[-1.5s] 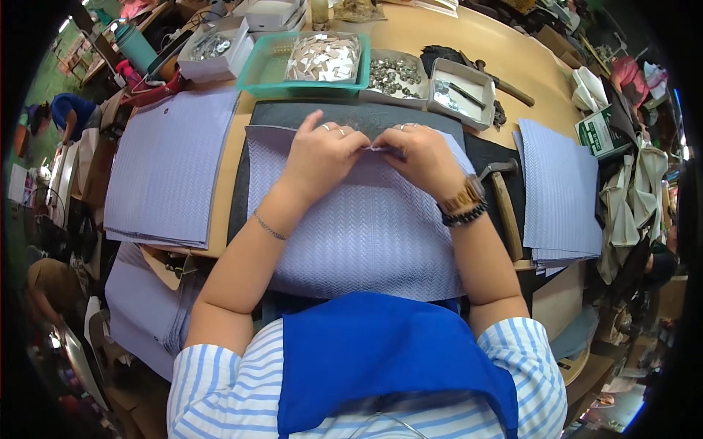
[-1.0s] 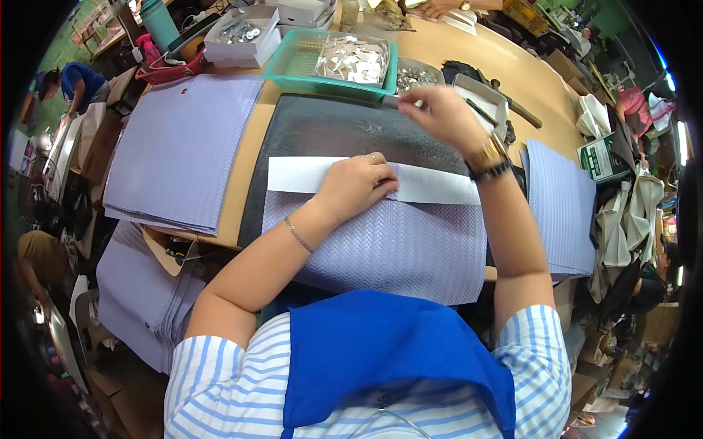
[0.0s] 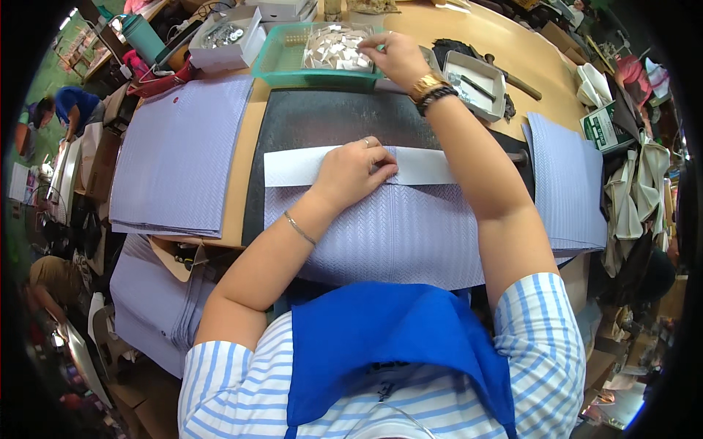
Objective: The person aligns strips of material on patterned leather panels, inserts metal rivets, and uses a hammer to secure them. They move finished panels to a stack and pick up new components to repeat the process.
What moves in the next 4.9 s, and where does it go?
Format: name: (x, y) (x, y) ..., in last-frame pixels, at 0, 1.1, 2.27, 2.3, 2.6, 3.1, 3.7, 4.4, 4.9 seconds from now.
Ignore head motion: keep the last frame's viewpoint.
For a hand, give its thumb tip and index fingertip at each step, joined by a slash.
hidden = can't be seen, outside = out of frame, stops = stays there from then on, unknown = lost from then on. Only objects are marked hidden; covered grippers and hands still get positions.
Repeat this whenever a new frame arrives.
lavender woven leather panel: (376, 219) (386, 223) (383, 225) (383, 225) (384, 223) (383, 223) (392, 221) (415, 217) (409, 217)
dark metal punch: (478, 89) (478, 89) (478, 89) (478, 89) (478, 89) (478, 89) (478, 89) (476, 91) (473, 66)
small white square pad: (360, 48) (393, 164) (386, 165) (386, 165) (384, 164) (387, 163) (436, 133) stops
left hand: (394, 169)/(389, 164) (384, 164)/(388, 138) (379, 160)/(379, 140) (379, 160)/(379, 140) (377, 161)/(376, 140) (380, 162)/(379, 144) (387, 170)/(383, 165) (467, 89)/(475, 85) (470, 79)/(467, 68)
right hand: (363, 53)/(362, 49) (398, 162)/(403, 152) (394, 159)/(397, 149) (393, 160)/(395, 150) (392, 160)/(397, 152) (391, 160)/(394, 154) (415, 189)/(416, 171) (412, 199)/(413, 178) (414, 196)/(415, 179)

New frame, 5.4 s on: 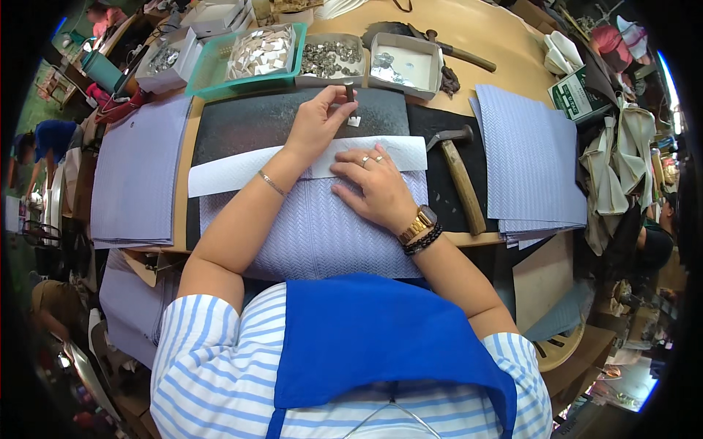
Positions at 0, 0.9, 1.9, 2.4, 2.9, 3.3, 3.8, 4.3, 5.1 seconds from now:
lavender woven leather panel: (315, 214) (317, 213) (317, 213) (317, 213) (317, 213) (308, 220) (302, 220) (305, 219) (307, 212)
wooden-handled cobbler's hammer: (461, 178) (470, 168) (467, 148) (466, 169) stops
dark metal punch: (350, 101) (367, 103) (342, 90) (404, 69) (394, 79) stops
small white square pad: (354, 122) (354, 122) (354, 122) (354, 123) (348, 119) (358, 117) (310, 163) (308, 160) (313, 164)
left hand: (353, 104)/(352, 95) (364, 112)/(363, 102) (346, 95)/(346, 91) (391, 74)/(398, 65) (391, 73)/(392, 62) (309, 169)/(310, 154) (303, 166)/(302, 138) (302, 162)/(299, 140) (310, 161)/(312, 159)
right hand: (338, 189)/(337, 170) (467, 176)/(483, 164) (458, 127)/(460, 119) (356, 124)/(361, 120) (354, 118)/(357, 118) (360, 118)/(359, 110) (316, 158)/(314, 153) (315, 156)/(318, 147) (393, 69)/(394, 67)

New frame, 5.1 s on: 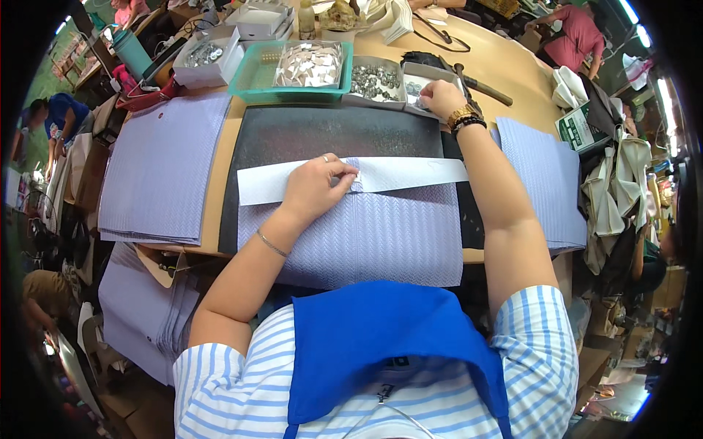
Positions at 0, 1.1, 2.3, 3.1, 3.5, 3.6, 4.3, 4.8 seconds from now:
wooden-handled cobbler's hammer: (486, 191) (486, 191) (484, 191) (414, 194) (380, 205) (378, 204) (305, 215) (338, 217)
left hand: (353, 176)/(353, 174) (351, 178)/(347, 164) (351, 180)/(349, 174) (350, 178)/(350, 171) (345, 179)/(344, 174) (345, 179)/(344, 173) (356, 186)/(334, 131) (355, 192)/(335, 130)
right hand: (423, 97)/(424, 95) (368, 171)/(357, 163) (483, 201)/(495, 182) (427, 219)/(433, 190) (408, 225)/(413, 182) (406, 225)/(410, 182) (402, 210)/(380, 169) (416, 219)/(411, 178)

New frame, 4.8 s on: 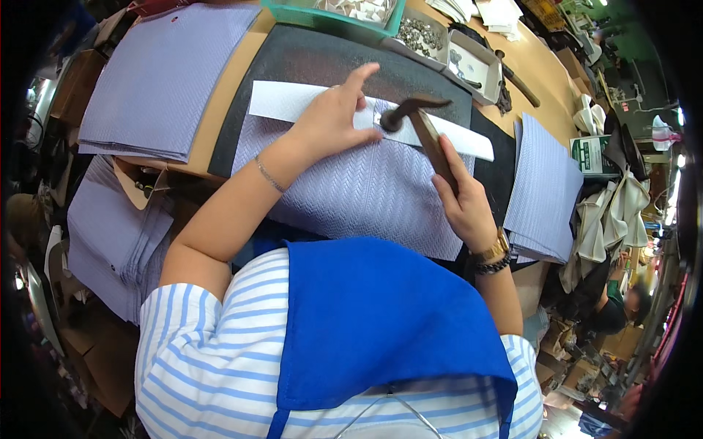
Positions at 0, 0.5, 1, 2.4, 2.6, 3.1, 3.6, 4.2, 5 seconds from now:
lavender woven leather panel: (356, 173) (347, 147) (167, 50) (162, 75) stops
lavender woven leather panel: (545, 189) (545, 189) (545, 189) (354, 142) (342, 146) (363, 142) (363, 142) (363, 142) (354, 148)
wooden-handled cobbler's hammer: (429, 140) (498, 178) stops
silver snap fastener: hidden (387, 85) hidden (172, 19) stops
silver snap fastener: hidden hidden hidden hidden hidden (401, 35) (370, 65) (366, 64) (385, 70)
left hand: (377, 136)/(377, 66) (279, 99)/(269, 92) (136, 60)/(102, 61) (256, 127)/(256, 96) (244, 150)/(247, 120) (335, 76)/(343, 64) (361, 62)/(369, 62) (358, 62)/(364, 61) (369, 68)/(369, 55)
right hand: (436, 182)/(443, 138) (496, 197)/(509, 180) (529, 201)/(545, 195) (402, 47)/(409, 36) (403, 46)/(408, 43) (399, 39)/(403, 36) (377, 72)/(382, 60) (373, 72)/(375, 58) (387, 77)/(389, 65)

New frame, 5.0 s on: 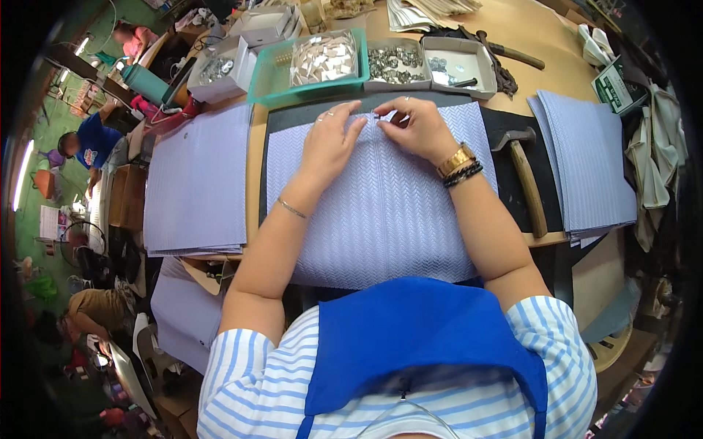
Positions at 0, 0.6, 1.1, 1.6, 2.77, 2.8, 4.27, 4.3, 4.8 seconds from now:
lavender woven leather panel: (379, 200) (379, 197) (379, 193) (382, 218) (378, 220) (376, 221) (382, 223) (382, 224) (387, 219)
small white square pad: hidden hidden hidden hidden (385, 126) (386, 136) (387, 162) stops
left hand: (363, 121)/(359, 107) (365, 117)/(361, 109) (366, 121)/(363, 107) (383, 169)/(383, 162) (388, 168)/(384, 136) (386, 168)/(382, 134) (381, 156)/(376, 137) (380, 155)/(376, 137) (382, 163)/(383, 161)
right hand: (381, 123)/(378, 111) (380, 131)/(380, 123) (375, 127)/(379, 117) (396, 169)/(393, 167) (381, 113)/(377, 108) (389, 128)/(385, 124) (393, 161)/(396, 157) (392, 162)/(396, 158) (430, 79)/(433, 74)

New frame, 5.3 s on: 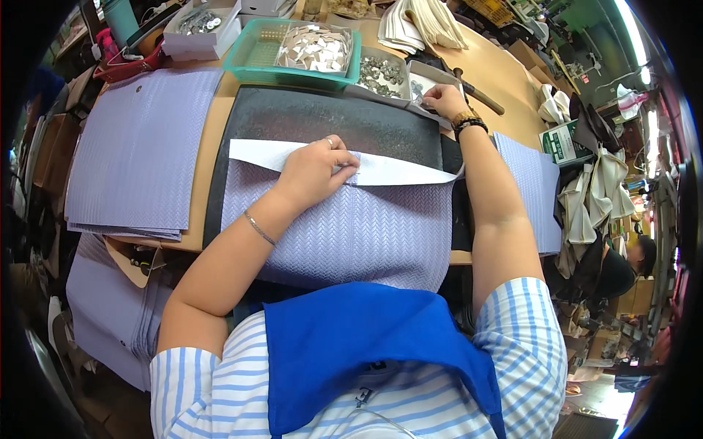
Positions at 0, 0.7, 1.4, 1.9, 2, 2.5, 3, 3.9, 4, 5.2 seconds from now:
wooden-handled cobbler's hammer: (476, 205) (476, 205) (476, 205) (482, 205) (492, 196) (418, 190) (406, 187) (397, 175) (408, 181) (446, 293)
thin metal washer: hidden (358, 155) (355, 170) (356, 165) (358, 165) (355, 166) (355, 166) (354, 166) (354, 166) hidden
left hand: (354, 170)/(352, 167) (350, 173)/(354, 151) (353, 170)/(353, 162) (352, 163)/(348, 160) (353, 164)/(350, 160) (348, 167)/(347, 162) (347, 167)/(344, 163) (358, 181)/(344, 113) (356, 182)/(344, 115) (258, 165)/(265, 151)
right hand: (424, 100)/(427, 97) (368, 154)/(364, 145) (442, 167)/(447, 152) (475, 212)/(483, 205) (480, 209)/(480, 205) (418, 223)/(430, 182) (411, 217)/(417, 175) (416, 210)/(408, 173) (424, 213)/(420, 175) outside

